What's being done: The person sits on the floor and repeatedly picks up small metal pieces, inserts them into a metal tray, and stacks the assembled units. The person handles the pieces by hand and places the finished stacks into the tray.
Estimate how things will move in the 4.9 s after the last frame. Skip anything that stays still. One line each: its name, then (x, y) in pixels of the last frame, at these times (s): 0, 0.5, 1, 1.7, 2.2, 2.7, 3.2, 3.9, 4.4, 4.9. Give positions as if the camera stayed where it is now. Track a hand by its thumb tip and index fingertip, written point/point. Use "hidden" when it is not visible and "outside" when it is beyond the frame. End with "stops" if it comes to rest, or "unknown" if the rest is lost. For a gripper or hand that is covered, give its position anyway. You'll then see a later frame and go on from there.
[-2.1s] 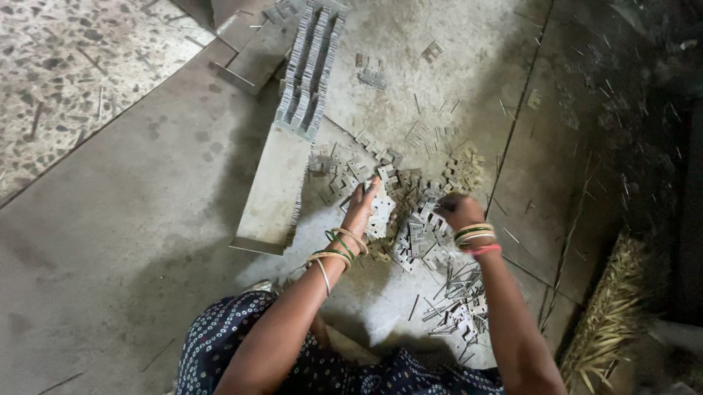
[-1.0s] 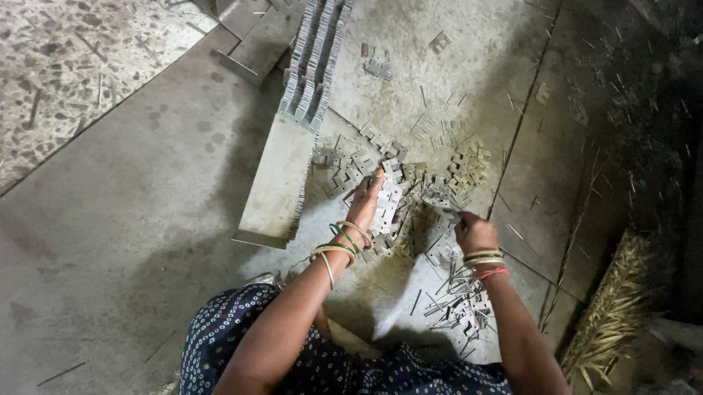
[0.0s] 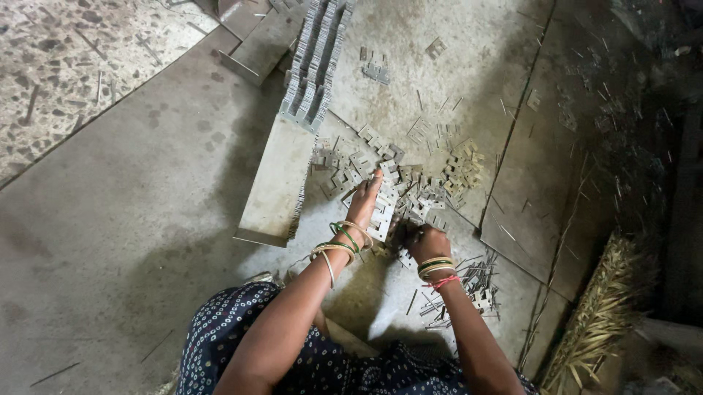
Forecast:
left hand: (379, 171)/(368, 178) (382, 177)/(379, 184) (378, 168)/(380, 170) (377, 175)/(376, 177) (375, 172)/(377, 183) (376, 173)/(375, 182) (378, 169)/(376, 170) (370, 174)/(377, 180) (361, 167)/(381, 176) (380, 172)/(384, 169)
right hand: (412, 232)/(419, 232) (419, 230)/(419, 226) (415, 234)/(424, 228) (398, 217)/(410, 218) (388, 213)/(399, 211) (389, 217)/(389, 209) (398, 227)/(394, 205) (430, 210)/(435, 191) (415, 245)/(417, 241) (427, 241)/(443, 248)

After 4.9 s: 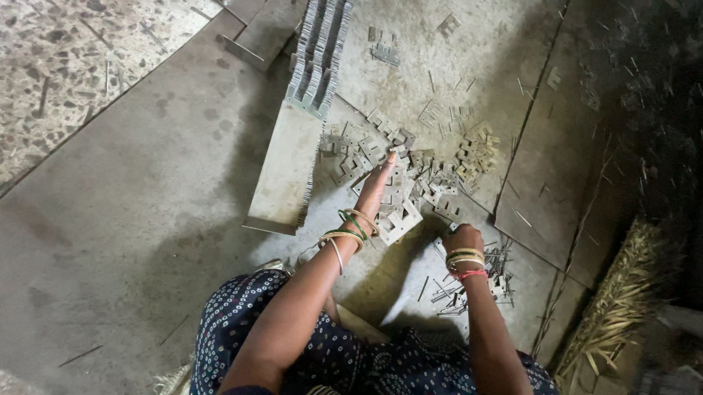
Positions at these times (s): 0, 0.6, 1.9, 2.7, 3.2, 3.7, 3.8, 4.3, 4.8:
stack of E-shaped metal plates: (394, 203) (391, 201) (390, 193) (370, 176) (320, 179) (299, 176) (292, 177) (290, 185) (288, 165)
left hand: (390, 158)/(394, 154) (393, 159)/(393, 165) (394, 160)/(400, 160) (384, 165)/(381, 152) (295, 182)/(304, 165) (313, 173)/(298, 134) (224, 95)/(292, 123) (223, 117)/(282, 108) (222, 116)/(265, 100)
right hand: (438, 227)/(455, 234) (441, 202)/(441, 190) (402, 214)/(408, 206) (413, 179)/(409, 164) (313, 197)/(337, 154) (302, 192)/(315, 149) (299, 192)/(312, 155) (287, 197)/(330, 145) (292, 180)/(300, 140)

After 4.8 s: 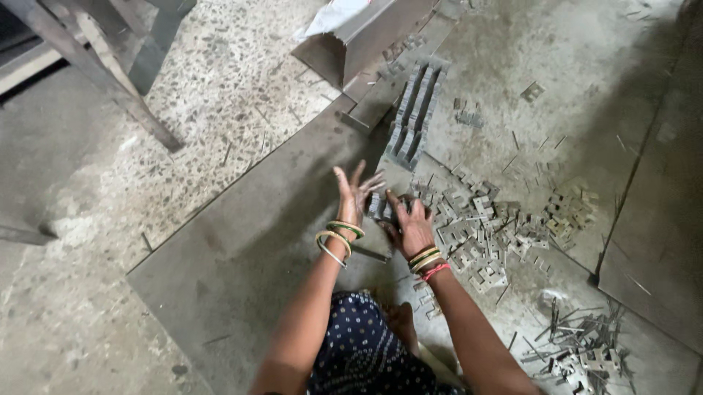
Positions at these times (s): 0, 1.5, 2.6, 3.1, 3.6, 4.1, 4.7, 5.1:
stack of E-shaped metal plates: (381, 206) (395, 173) stops
stack of E-shaped metal plates: hidden hidden (469, 214) (439, 183) (449, 188) (457, 190) (472, 199) (467, 210)
left hand: (334, 167)/(365, 157) (430, 215)/(436, 194) (456, 215)/(468, 204) (429, 181)/(440, 180) (438, 185)/(451, 182) (446, 186)/(460, 184) (475, 203)/(480, 190) (471, 213)/(477, 202)
right hand: (381, 223)/(390, 189) (412, 303)/(427, 294) (417, 301)/(428, 294) (429, 274)/(441, 260) (387, 254)/(389, 242) (405, 243)/(407, 240) (457, 296)/(458, 288) (444, 305)/(451, 294)

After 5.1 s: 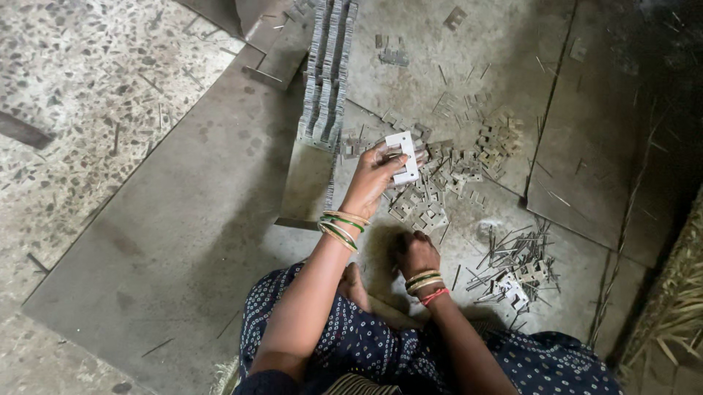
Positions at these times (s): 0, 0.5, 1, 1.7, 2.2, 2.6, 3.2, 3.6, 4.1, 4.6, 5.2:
stack of E-shaped metal plates: (401, 158) (403, 176) (388, 157) (379, 155) (363, 147) (363, 146) (351, 147) (347, 139) (341, 130) (344, 135) (356, 143)
left hand: (405, 160)/(410, 148) (399, 146)/(414, 167) (392, 155)/(391, 141) (386, 146)/(384, 139) (368, 131)/(363, 128) (367, 130)/(361, 127) (328, 114)/(344, 117) (341, 111)/(347, 114) (315, 114)/(335, 107) (336, 114)/(337, 111) (334, 112)/(355, 122)
right hand: (397, 252)/(402, 241) (436, 196)/(435, 176) (414, 205)/(410, 193) (408, 186)/(401, 177) (409, 167)/(408, 162) (389, 153)/(398, 142) (384, 141)/(375, 130) (387, 125)/(370, 102) (361, 160)/(360, 142) (387, 123)/(394, 124) (388, 164)/(392, 159)

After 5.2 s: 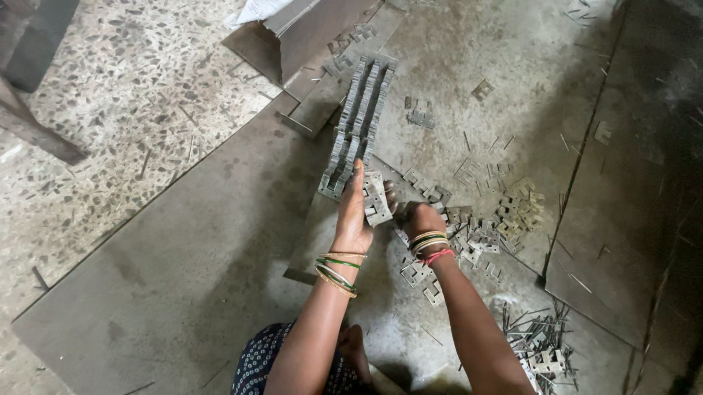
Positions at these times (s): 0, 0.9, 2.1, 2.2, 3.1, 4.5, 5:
stack of E-shaped metal plates: (375, 199) (381, 200) (383, 202) (384, 211) (402, 254) (406, 244) (407, 249)
left hand: (357, 167)/(377, 178) (385, 192)/(377, 179) (381, 177)/(381, 178) (385, 181)/(388, 182) (388, 226)/(406, 231) (391, 213)/(420, 229) (399, 215)/(420, 234)
right hand: (403, 218)/(407, 213) (385, 199)/(389, 189) (451, 275)/(453, 257) (430, 279)/(428, 268) (435, 267)/(464, 272) (445, 273)/(443, 258) (442, 263)/(451, 253)

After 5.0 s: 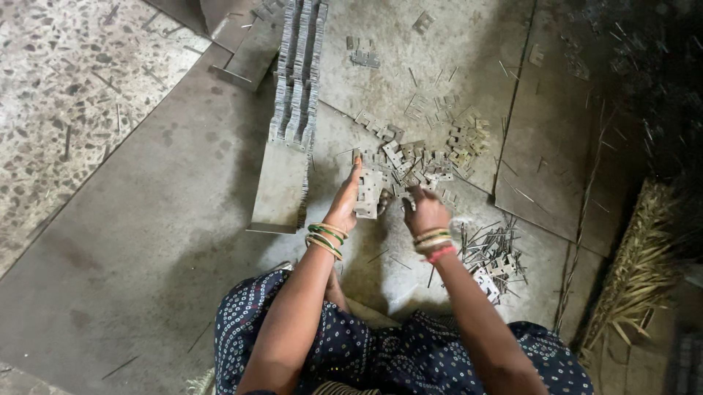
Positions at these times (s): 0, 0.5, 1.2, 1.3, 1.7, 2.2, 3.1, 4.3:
stack of E-shaped metal plates: (369, 192) (358, 184) (360, 181) (360, 184) (365, 182) (368, 184) stops
left hand: (357, 160)/(379, 175) (342, 150)/(365, 167) (345, 150)/(364, 166) (351, 151)/(364, 165) (346, 152)/(367, 159) (352, 148)/(368, 160) (363, 166)/(372, 167) (365, 155)/(377, 163)
right hand: (404, 200)/(411, 190) (383, 194)/(408, 186) (386, 187)/(392, 181) (390, 178)/(394, 171) (386, 181)/(396, 181) (407, 175)/(411, 173) (451, 158)/(463, 147) (418, 168)/(416, 150)

